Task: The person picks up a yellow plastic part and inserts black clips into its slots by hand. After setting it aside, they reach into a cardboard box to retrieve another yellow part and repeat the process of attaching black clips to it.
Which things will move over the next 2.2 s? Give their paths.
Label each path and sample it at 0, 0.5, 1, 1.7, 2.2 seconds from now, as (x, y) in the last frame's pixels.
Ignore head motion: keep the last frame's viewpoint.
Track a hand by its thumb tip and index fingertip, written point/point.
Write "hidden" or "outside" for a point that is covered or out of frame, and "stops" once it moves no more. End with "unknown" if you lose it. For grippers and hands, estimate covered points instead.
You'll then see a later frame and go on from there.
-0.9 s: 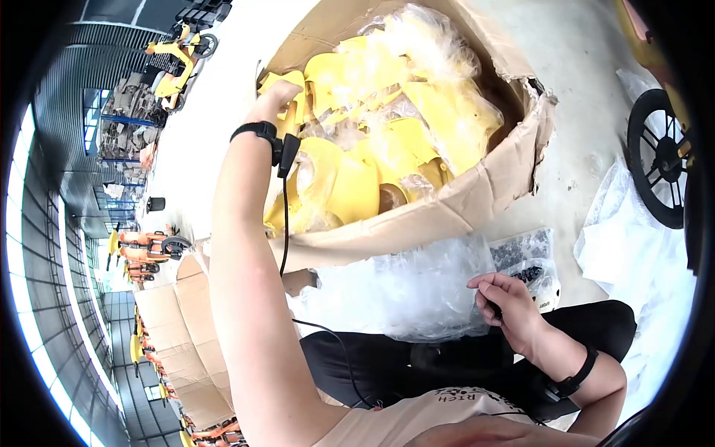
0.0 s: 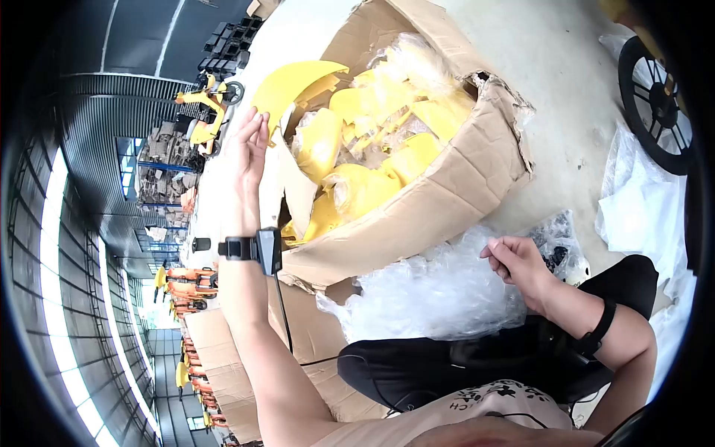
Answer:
yellow plastic fairing panel: (290, 87) (332, 211) (427, 340) (418, 335) (428, 330)
left hand: (257, 116)/(255, 107) (299, 341)/(290, 307) (335, 330)/(334, 295) (346, 343)/(390, 307) (413, 345)/(392, 291)
right hand: (491, 246)/(483, 255) (495, 280)/(472, 271) (481, 322)/(478, 317) (465, 346)/(473, 338) (506, 253)/(482, 260)

